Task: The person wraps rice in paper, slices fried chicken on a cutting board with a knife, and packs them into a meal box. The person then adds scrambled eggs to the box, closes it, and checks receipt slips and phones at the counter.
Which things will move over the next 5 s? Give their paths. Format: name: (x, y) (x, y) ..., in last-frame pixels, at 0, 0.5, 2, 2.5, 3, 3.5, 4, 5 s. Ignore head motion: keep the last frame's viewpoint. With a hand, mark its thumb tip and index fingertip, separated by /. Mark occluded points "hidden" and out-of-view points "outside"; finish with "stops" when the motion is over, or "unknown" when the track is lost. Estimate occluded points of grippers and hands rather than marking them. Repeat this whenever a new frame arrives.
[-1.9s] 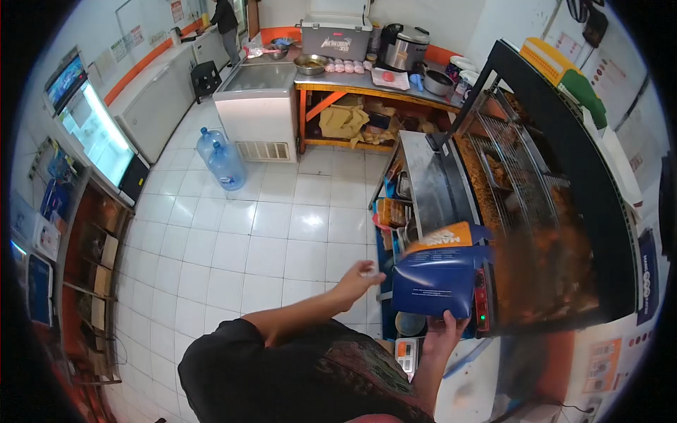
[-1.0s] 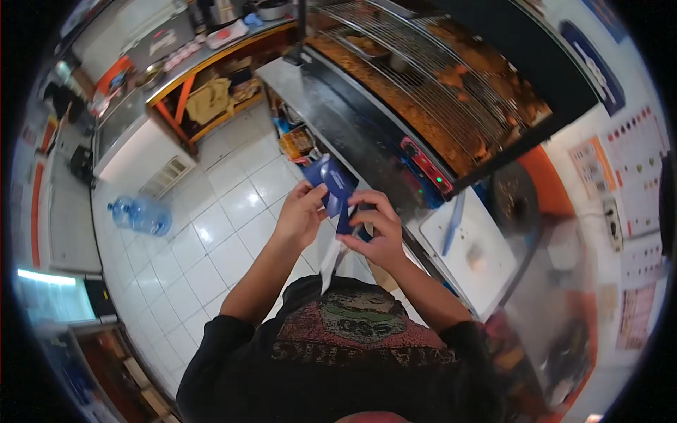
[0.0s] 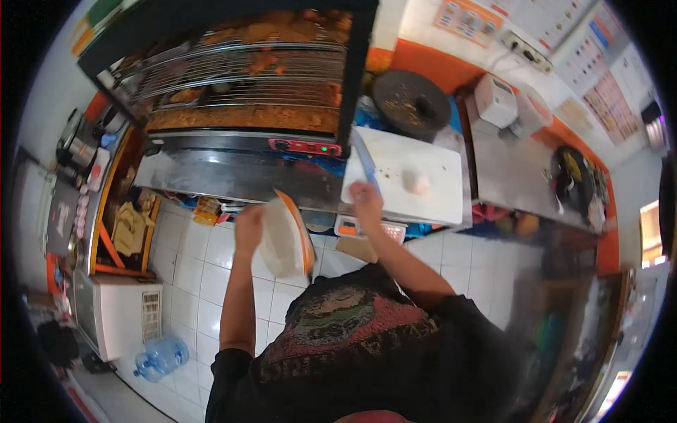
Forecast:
orange and blue paper meal box: (286, 237) (280, 175) stops
paper-wrapped rice ball: (417, 183) (407, 177) (272, 176) stops
clear plastic glove: hidden hidden (375, 123) (401, 152) (378, 184) (386, 193) (378, 186) (320, 162)
left hand: (260, 213)/(263, 208) (254, 195)/(258, 199) (364, 197)/(358, 189) (380, 161)/(379, 165) (368, 202)/(365, 193) (362, 206)/(365, 198) (367, 199)/(369, 188) (325, 129)/(322, 115)
right hand: (348, 191)/(356, 185) (394, 180)/(411, 171) (395, 127)/(390, 121) (436, 152)/(436, 144) (380, 189)/(379, 191) (377, 207)/(377, 205) (377, 204)/(377, 203) (344, 212)/(341, 209)

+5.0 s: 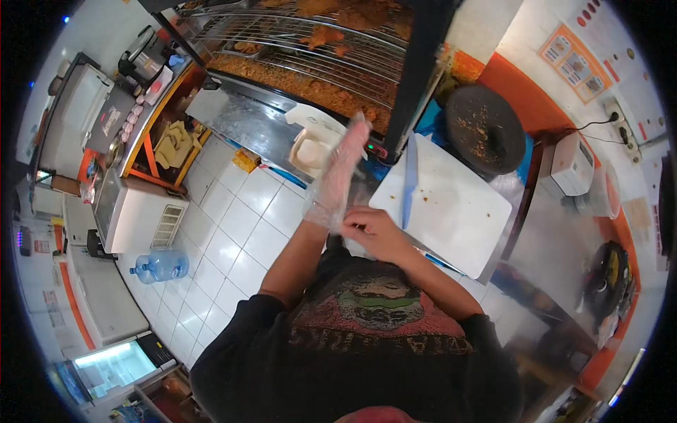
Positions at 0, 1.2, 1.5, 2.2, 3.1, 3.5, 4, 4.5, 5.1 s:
blue kitchen knife: (409, 180) (416, 186) (444, 232) (451, 213) (450, 210) (442, 209) (438, 203) (436, 204) (460, 209)
fried chicken cutlet: hidden (276, 43) (413, 192) (453, 204) (450, 202) (451, 199) (452, 194) (450, 194) (461, 198)
clear plastic glove: (336, 178) (230, 86) (374, 198) (426, 181) (427, 176) (417, 180) (410, 178) (411, 177) (436, 183)
left hand: (349, 146)/(361, 123) (265, 64)/(256, 36) (402, 206)/(412, 181) (436, 187)/(454, 180) (438, 179)/(456, 174) (426, 183)/(447, 178) (423, 180)/(444, 174) (421, 176)/(442, 171) (443, 184)/(460, 181)
right hand: (342, 237)/(341, 232) (412, 216)/(421, 217) (435, 248)/(433, 251) (450, 231)/(445, 243) (450, 222)/(444, 236) (437, 226)/(433, 240) (433, 225)/(427, 239) (435, 223)/(430, 237) (454, 229)/(451, 244)

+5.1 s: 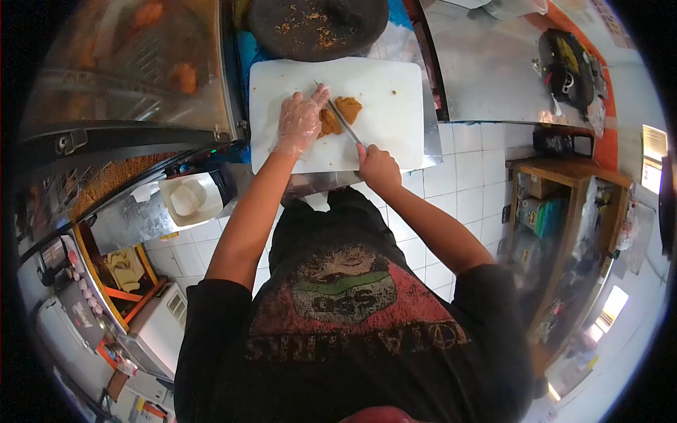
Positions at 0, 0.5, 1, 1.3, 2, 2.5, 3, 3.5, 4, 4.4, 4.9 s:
blue kitchen knife: (348, 128) (359, 120) (360, 118) (382, 112) (383, 116) (368, 99) (366, 102) (373, 109) stops
fried chicken cutlet: (338, 115) (340, 113) (341, 110) (324, 120) (338, 112) (290, 137) (195, 186) stops
clear plastic glove: (300, 121) (315, 107) (315, 107) (297, 167) (337, 132) (291, 169) (194, 221) (218, 276) (214, 271) (220, 246) hidden
left hand: (309, 115)/(326, 93) (326, 98)/(348, 80) (327, 100)/(346, 81) (311, 149)/(283, 134) (358, 115)/(322, 106) (299, 149)/(283, 138) (179, 201)/(176, 200) (205, 276)/(225, 234) (203, 272)/(218, 244) (192, 285)/(200, 263) (169, 235)/(165, 228)
right hand: (360, 148)/(370, 161) (371, 144)/(378, 156) (371, 141)/(378, 159) (395, 138)/(403, 155) (398, 150)/(406, 154) (392, 133)/(394, 123) (364, 149)/(364, 141) (241, 228)/(230, 212) (237, 237)/(240, 234) (233, 227)/(229, 222) (324, 149)/(327, 145)

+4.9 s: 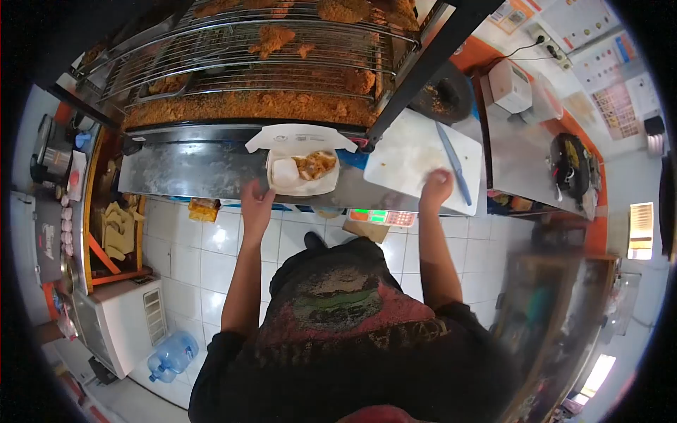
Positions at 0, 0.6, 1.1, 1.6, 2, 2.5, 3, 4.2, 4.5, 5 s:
orange and blue paper meal box: (303, 167) (304, 166) (333, 208) (469, 226) (536, 208) (528, 158) (549, 157) (560, 159) (549, 156) (566, 156)
paper-wrapped rice ball: (285, 171) (286, 176) (314, 209) (456, 226) (529, 211) (525, 161) (541, 159) stops
fried chicken cutlet: (315, 165) (316, 169) (346, 204) (472, 227) (536, 214) (529, 164) (549, 163) stops
brown sauce packet: hidden hidden hidden hidden hidden hidden hidden (588, 182) (546, 165) (545, 156)
left hand: (271, 188)/(264, 181) (276, 187)/(273, 184) (301, 222)/(305, 203) (454, 217)/(456, 215) (538, 204)/(535, 204) (532, 154)/(525, 156) (554, 171)/(554, 165) (550, 157)/(549, 151) (536, 158)/(532, 148) (550, 165)/(544, 157)
right hand: (435, 173)/(436, 171) (394, 151)/(393, 152) (367, 213)/(361, 210) (499, 244)/(488, 234) (552, 260)/(548, 255) (547, 268)/(543, 267) (573, 239)/(571, 238) (604, 184)/(601, 180) (584, 167)/(581, 162) (579, 195)/(573, 195)

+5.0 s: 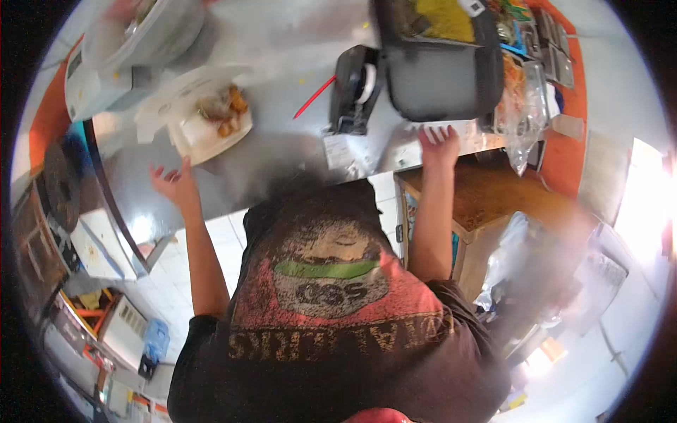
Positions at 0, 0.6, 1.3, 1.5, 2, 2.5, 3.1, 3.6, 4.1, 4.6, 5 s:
black mesh food cover: (439, 55) (438, 25) (483, 2) outside outside outside stops
dark serving scoop: hidden (440, 16) (440, 16) (428, 13) (445, 1) (421, 6) (425, 3) outside (418, 12) (423, 14) (443, 7)
left hand: (186, 158)/(164, 156) (434, 132)/(440, 114) (504, 41)/(500, 65) outside unknown
right hand: (449, 127)/(437, 123) (461, 92)/(438, 84) (462, 43)/(454, 42) (420, 24)/(422, 30) (446, 20)/(443, 18) (428, 15)/(429, 19) (433, 19)/(428, 21) (411, 5)/(410, 4) (426, 23)/(424, 27) (434, 21)/(431, 26) (456, 21)/(449, 24)

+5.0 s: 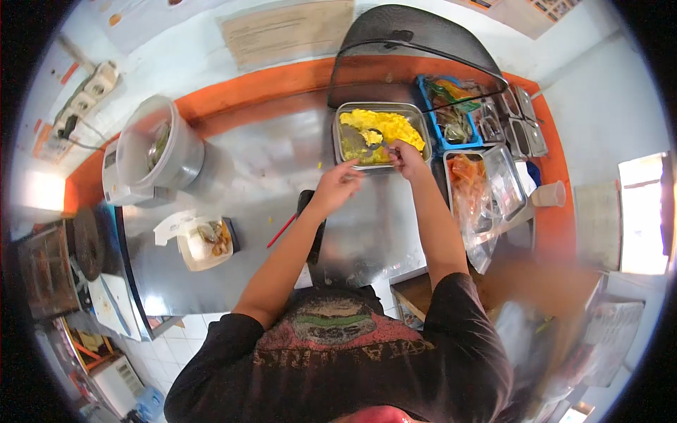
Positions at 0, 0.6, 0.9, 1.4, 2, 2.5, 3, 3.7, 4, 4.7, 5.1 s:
orange and blue paper meal box: (202, 242) (202, 242) (202, 242) (202, 242) (201, 250) (210, 246) (211, 251) stops
dark serving scoop: (372, 137) (237, 230) (215, 247) (244, 197) (308, 163) (353, 142) stops
left hand: (353, 179)/(343, 156) (165, 258)/(156, 250) (161, 292)/(155, 285) (161, 267)/(151, 256) (171, 267)/(168, 261) (189, 262)/(186, 260) (186, 266)/(181, 266) (199, 284)/(182, 263) (204, 288)/(195, 273) (214, 278)/(203, 250) (215, 277)/(204, 249)
right hand: (390, 145)/(384, 150) (259, 226)/(258, 235) (227, 249)/(229, 245) (251, 225)/(252, 223) (270, 207)/(264, 190) (229, 241)/(227, 233) (229, 247)/(229, 242) (226, 272)/(218, 243) (231, 271)/(217, 252) (308, 252)/(317, 245) (308, 247)/(321, 242)

